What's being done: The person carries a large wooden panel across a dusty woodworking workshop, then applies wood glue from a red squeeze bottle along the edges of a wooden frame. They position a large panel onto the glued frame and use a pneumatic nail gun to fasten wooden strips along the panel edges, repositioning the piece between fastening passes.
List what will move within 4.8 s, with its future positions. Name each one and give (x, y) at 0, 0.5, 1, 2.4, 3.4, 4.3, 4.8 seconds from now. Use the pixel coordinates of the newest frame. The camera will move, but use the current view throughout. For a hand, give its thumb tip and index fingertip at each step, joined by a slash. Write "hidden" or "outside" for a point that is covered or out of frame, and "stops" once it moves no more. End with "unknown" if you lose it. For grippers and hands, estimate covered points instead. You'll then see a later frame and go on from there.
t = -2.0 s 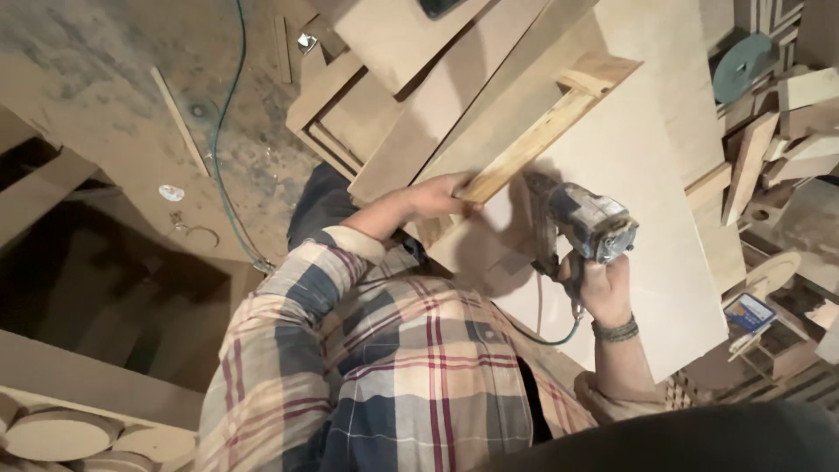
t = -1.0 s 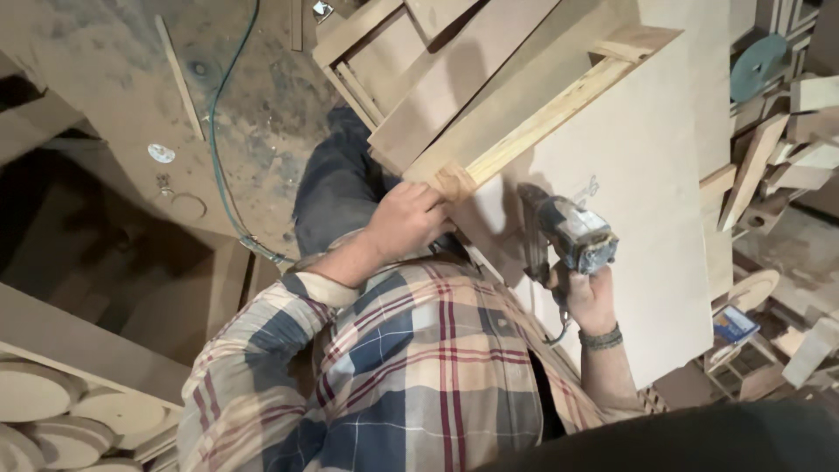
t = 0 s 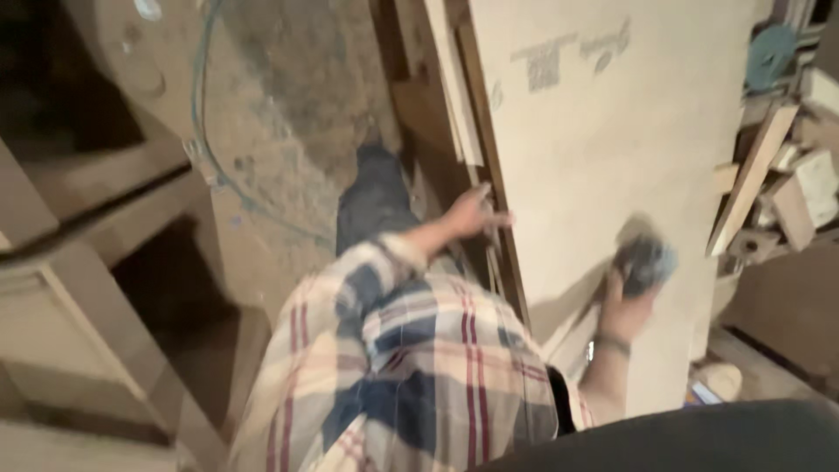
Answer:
blue pneumatic nail gun: (640, 266) (659, 227) (659, 227) (637, 167) (614, 92) (607, 144) (599, 143)
left hand: (516, 211)/(513, 204) (526, 239)/(535, 238) (527, 240)/(536, 237) (547, 252)/(543, 242) (559, 259)/(548, 246) (559, 253)/(553, 232) (553, 240)/(553, 240)
right hand: (610, 276)/(649, 277) (516, 278)/(556, 255) (519, 274)/(555, 254) (641, 203)/(640, 197) (606, 129)/(613, 102) (598, 173)/(606, 145) (543, 243)/(581, 217)

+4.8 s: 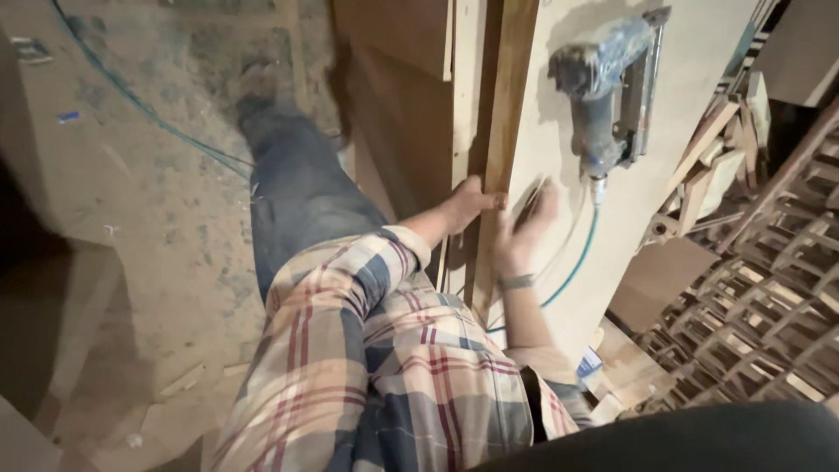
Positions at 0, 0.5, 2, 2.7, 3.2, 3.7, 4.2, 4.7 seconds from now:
blue pneumatic nail gun: (606, 89) (606, 89) (654, 126) (617, 131) (602, 159) (575, 245) (565, 255) (561, 274)
left hand: (514, 198)/(508, 198) (514, 194)/(515, 186) (515, 213)/(499, 189) (516, 212)/(509, 185) (520, 209)/(514, 181) (503, 221)/(499, 205) (503, 248)/(494, 222) (499, 261)/(469, 218)
right hand: (511, 199)/(558, 175) (485, 219)/(542, 195) (618, 145)/(630, 133) (595, 155)/(602, 137) (584, 183)/(591, 163) (560, 257)/(570, 241) (550, 271)/(556, 256) (546, 288)/(555, 270)

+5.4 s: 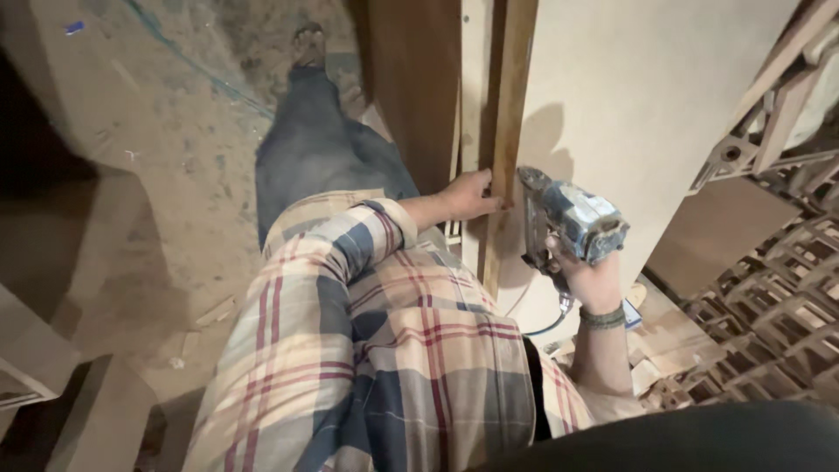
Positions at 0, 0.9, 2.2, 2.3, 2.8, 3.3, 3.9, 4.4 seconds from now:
blue pneumatic nail gun: (570, 223) (575, 202) (566, 249) (567, 247) (555, 284) (555, 284) (551, 294) (539, 333)
left hand: (509, 204)/(500, 187) (519, 222)/(500, 188) (520, 266)/(493, 227) (521, 264)/(494, 225) (510, 287)/(501, 253) (504, 281)/(498, 255) (494, 267)/(488, 250) (481, 299)/(480, 270)
right hand: (549, 242)/(566, 213) (556, 223)/(562, 200) (551, 266)/(555, 239) (554, 263)/(557, 237) (543, 296)/(545, 273) (538, 296)/(539, 275) (539, 307)/(543, 287) (525, 340)/(538, 327)

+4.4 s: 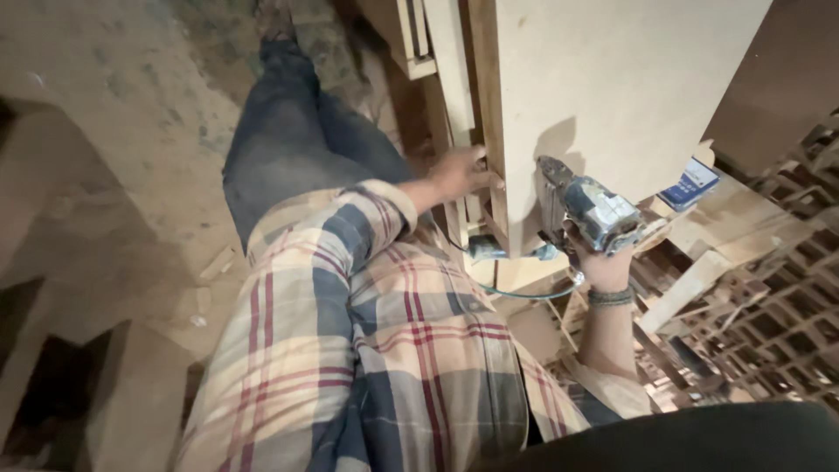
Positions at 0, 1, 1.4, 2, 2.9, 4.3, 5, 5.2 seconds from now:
blue pneumatic nail gun: (587, 214) (598, 168) (601, 163) (584, 209) (568, 240) (552, 246) (506, 279) (459, 278)
left hand: (502, 186)/(497, 151) (529, 174)/(520, 158) (532, 175)/(525, 159) (529, 198)/(522, 166) (517, 173)/(500, 129) (483, 112)/(471, 90) (500, 217)/(513, 214) (493, 210)/(491, 213)
right hand: (568, 228)/(586, 206) (577, 186)/(588, 168) (579, 184)/(589, 168) (567, 225)/(574, 205) (567, 257)/(558, 231) (542, 262)/(546, 243) (489, 290)/(496, 279) (444, 291)/(447, 295)

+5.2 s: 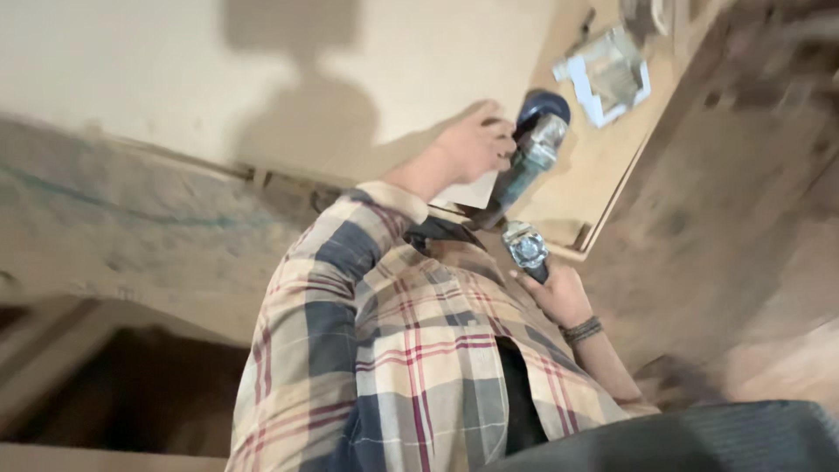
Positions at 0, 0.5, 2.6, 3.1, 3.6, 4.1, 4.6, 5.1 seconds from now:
blue pneumatic nail gun: (526, 248) (526, 226) (607, 89) (622, 50) (629, 43) (573, 249) (572, 37) (579, 16)
left hand: (487, 167)/(496, 169) (495, 131)/(500, 119) unknown
right hand: (515, 273)/(533, 271) (519, 264)/(522, 251) (600, 107)/(598, 124) (620, 54)/(614, 91) (628, 45)/(620, 65) (579, 244)/(563, 261) (593, 20)/(557, 54) outside/(562, 33)

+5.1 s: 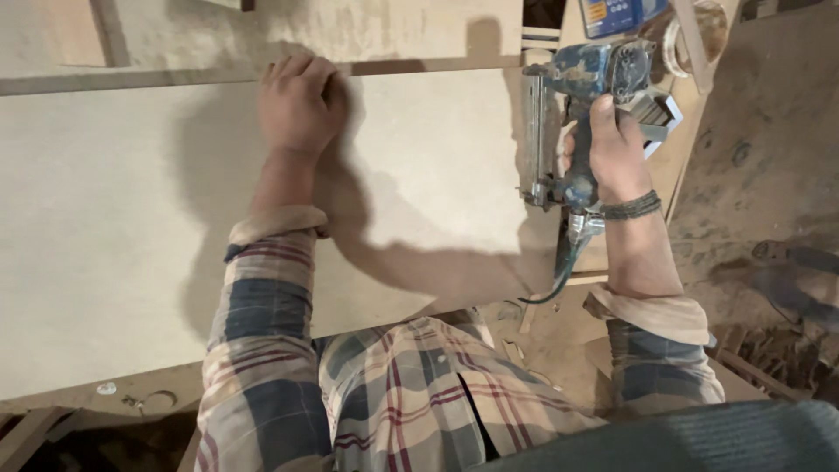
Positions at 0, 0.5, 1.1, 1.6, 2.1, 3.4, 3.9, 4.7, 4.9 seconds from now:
blue pneumatic nail gun: (581, 115) (496, 114) (397, 115) (375, 111) (243, 110) (300, 240) (347, 213) (8, 197) outside
left hand: (334, 78)/(331, 79) (350, 72)/(344, 74) (96, 90)/(99, 83) (51, 92)/(51, 83) (28, 78)/(19, 65) (24, 76)/(12, 72) (27, 69)/(23, 54) outside outside
right hand: (597, 92)/(569, 129) (509, 93)/(498, 134) (402, 91)/(404, 132) (381, 81)/(388, 131) (231, 85)/(275, 135) (297, 244)/(314, 271) (333, 229)/(359, 236) outside/(43, 229) outside

